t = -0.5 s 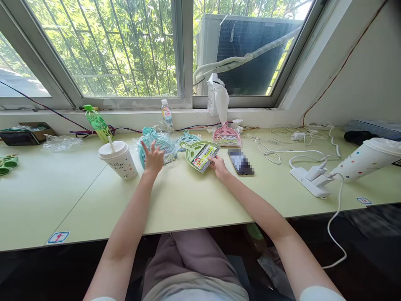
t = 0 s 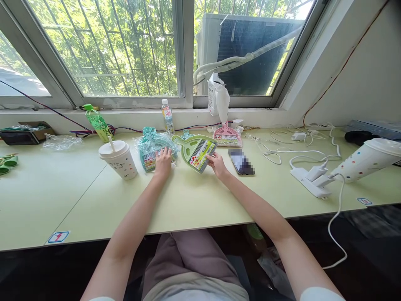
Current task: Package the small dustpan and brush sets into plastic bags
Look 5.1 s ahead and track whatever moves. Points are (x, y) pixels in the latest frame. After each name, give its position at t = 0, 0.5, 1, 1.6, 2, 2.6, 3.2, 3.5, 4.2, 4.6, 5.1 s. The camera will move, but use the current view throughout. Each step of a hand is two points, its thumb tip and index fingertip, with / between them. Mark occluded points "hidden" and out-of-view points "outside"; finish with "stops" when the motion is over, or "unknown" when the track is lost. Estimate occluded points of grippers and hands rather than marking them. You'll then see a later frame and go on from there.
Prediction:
clear plastic bag: (161, 148) (161, 149) (179, 141) (188, 131) (191, 132) (193, 136) (191, 140) (197, 145) (195, 148) (199, 149) (198, 154)
left hand: (167, 158)/(171, 149) (156, 153)/(157, 140) (177, 155)/(182, 147) (173, 145)/(157, 136) (186, 152)/(187, 149) (199, 161)/(199, 156) (193, 158)/(191, 153) (198, 162)/(198, 156) (195, 161)/(195, 155) (199, 163)/(199, 158) (191, 154)/(194, 154)
right hand: (206, 156)/(206, 153) (206, 158)/(206, 155) (200, 159)/(201, 156) (202, 156)/(204, 154) (203, 156)/(205, 154) (207, 154)/(209, 152) (210, 150)/(206, 151) (211, 155)/(211, 151) (209, 156)/(211, 154) (219, 152)/(218, 149) (217, 153)/(217, 146)

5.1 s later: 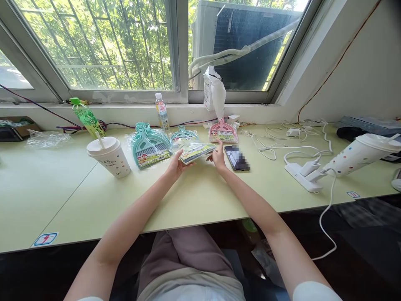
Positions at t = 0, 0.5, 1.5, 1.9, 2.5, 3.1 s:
green dustpan and brush set: (195, 152) (189, 150) (188, 152) (190, 148) (192, 152) (186, 139)
clear plastic bag: (194, 150) (188, 150) (187, 150) (189, 146) (191, 150) (186, 137)
left hand: (185, 150)/(189, 150) (187, 155)/(175, 147) (181, 157)/(176, 157) (182, 156)/(181, 150) (182, 157)/(180, 150) (177, 141)/(178, 137)
right hand: (212, 150)/(212, 142) (208, 148)/(203, 143) (203, 170)/(197, 155) (205, 151)/(201, 154) (205, 156)/(206, 146) (197, 141)/(199, 134)

